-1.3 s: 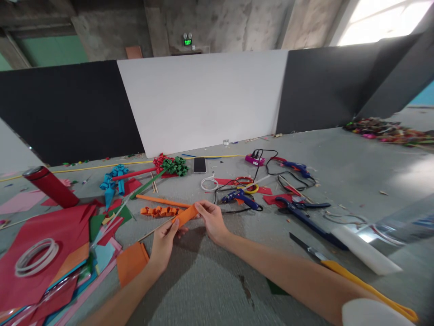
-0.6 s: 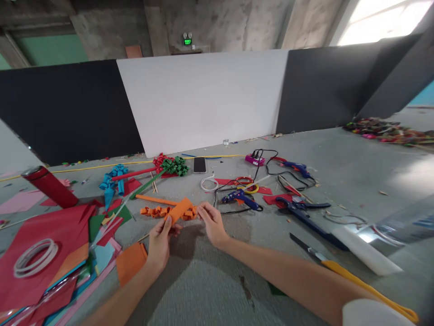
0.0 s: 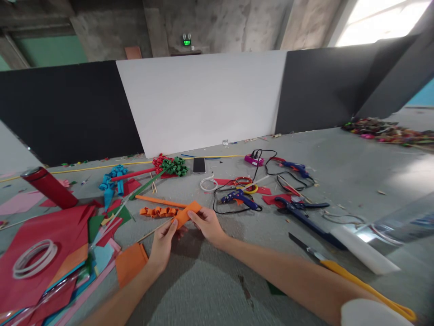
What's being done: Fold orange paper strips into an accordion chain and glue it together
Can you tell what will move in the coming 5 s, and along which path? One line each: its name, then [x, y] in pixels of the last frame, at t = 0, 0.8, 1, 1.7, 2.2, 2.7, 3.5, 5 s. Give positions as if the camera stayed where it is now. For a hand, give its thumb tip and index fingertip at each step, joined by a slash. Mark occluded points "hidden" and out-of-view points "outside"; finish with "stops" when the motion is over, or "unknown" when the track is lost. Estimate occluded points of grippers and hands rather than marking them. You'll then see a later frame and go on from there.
folded orange paper strip: [187, 214] [187, 214] [187, 214] [185, 222] [184, 229] [183, 231] [183, 230] [181, 218]
right hand: [190, 212]/[189, 219] [190, 211]/[189, 218] [191, 210]/[190, 216] [187, 215]/[191, 223] [186, 216]/[194, 226] [186, 216]/[195, 226] [189, 213]/[194, 225] [190, 210]/[190, 213]

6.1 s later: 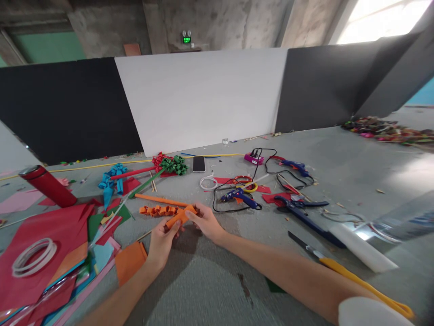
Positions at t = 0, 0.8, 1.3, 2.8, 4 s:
folded orange paper strip: [181, 216] [181, 213] [184, 214] [199, 227] [200, 230]
blue hot glue gun: [240, 197] [240, 197] [240, 197] [214, 209] [210, 211]
left hand: [180, 220]/[181, 220] [176, 219]/[177, 224] [176, 221]/[179, 225] [187, 228]/[188, 235] [187, 229]/[188, 235]
right hand: [187, 211]/[188, 213] [189, 206]/[191, 213] [238, 201]/[250, 195] [217, 220]/[218, 210] [217, 222]/[213, 210]

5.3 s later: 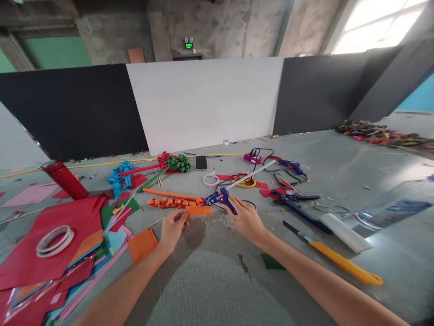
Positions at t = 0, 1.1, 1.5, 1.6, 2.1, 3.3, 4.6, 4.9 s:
blue hot glue gun: [220, 197] [224, 194] [229, 188] [231, 188] [230, 190] [226, 195] [237, 193] [237, 193]
right hand: [227, 205]/[223, 195] [232, 202]/[229, 192] [232, 197]/[235, 189] [231, 197]/[237, 190] [236, 198]/[234, 191] [233, 201]/[230, 192] [185, 215]/[185, 205] [190, 213]/[190, 204]

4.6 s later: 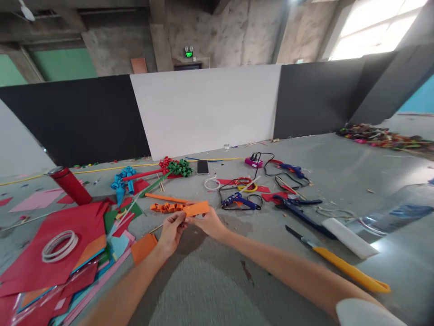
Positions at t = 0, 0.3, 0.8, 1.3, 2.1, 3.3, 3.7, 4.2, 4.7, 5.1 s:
right hand: [187, 220]/[187, 210] [191, 218]/[192, 208] [194, 214]/[191, 208] [193, 214]/[191, 211] [191, 214]/[192, 217] [197, 207]/[194, 210] [198, 206]/[197, 212] [194, 210]/[195, 218] stops

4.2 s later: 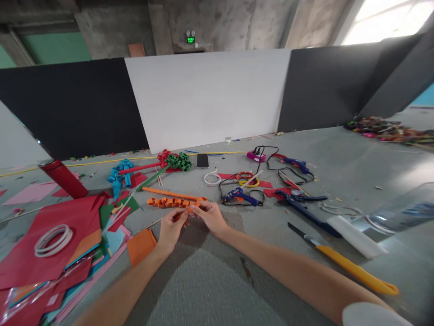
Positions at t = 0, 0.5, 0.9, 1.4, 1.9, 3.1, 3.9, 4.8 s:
right hand: [192, 205]/[193, 214] [193, 204]/[196, 216] [191, 206]/[192, 215] [191, 207]/[192, 214] [193, 205]/[195, 214] [195, 201]/[196, 214] [199, 199]/[200, 210] [201, 197]/[196, 207]

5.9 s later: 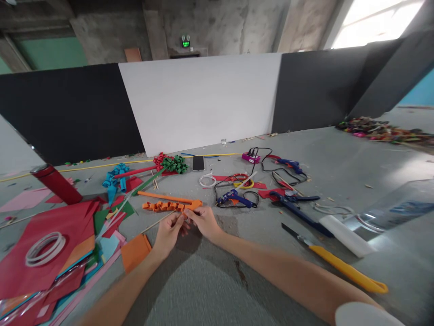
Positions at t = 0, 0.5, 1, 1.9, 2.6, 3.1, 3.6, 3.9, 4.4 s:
folded orange paper strip: [193, 207] [191, 206] [188, 208] [184, 209] [185, 207] [185, 209] [190, 210] stops
orange paper accordion chain: [164, 206] [164, 206] [164, 207] [177, 209] [182, 208] [190, 206] stops
left hand: [186, 215]/[187, 223] [172, 208]/[177, 205] [147, 210]/[149, 203] [175, 214]/[175, 206] [177, 210]/[176, 207] [175, 214]/[180, 212] [176, 216]/[180, 215] [178, 217]/[182, 216] [175, 213]/[177, 217]
right hand: [185, 210]/[191, 224] [194, 201]/[194, 214] [191, 204]/[190, 215] [188, 206]/[188, 219] [190, 205]/[192, 220] [188, 206]/[192, 220] [184, 213]/[182, 218] stops

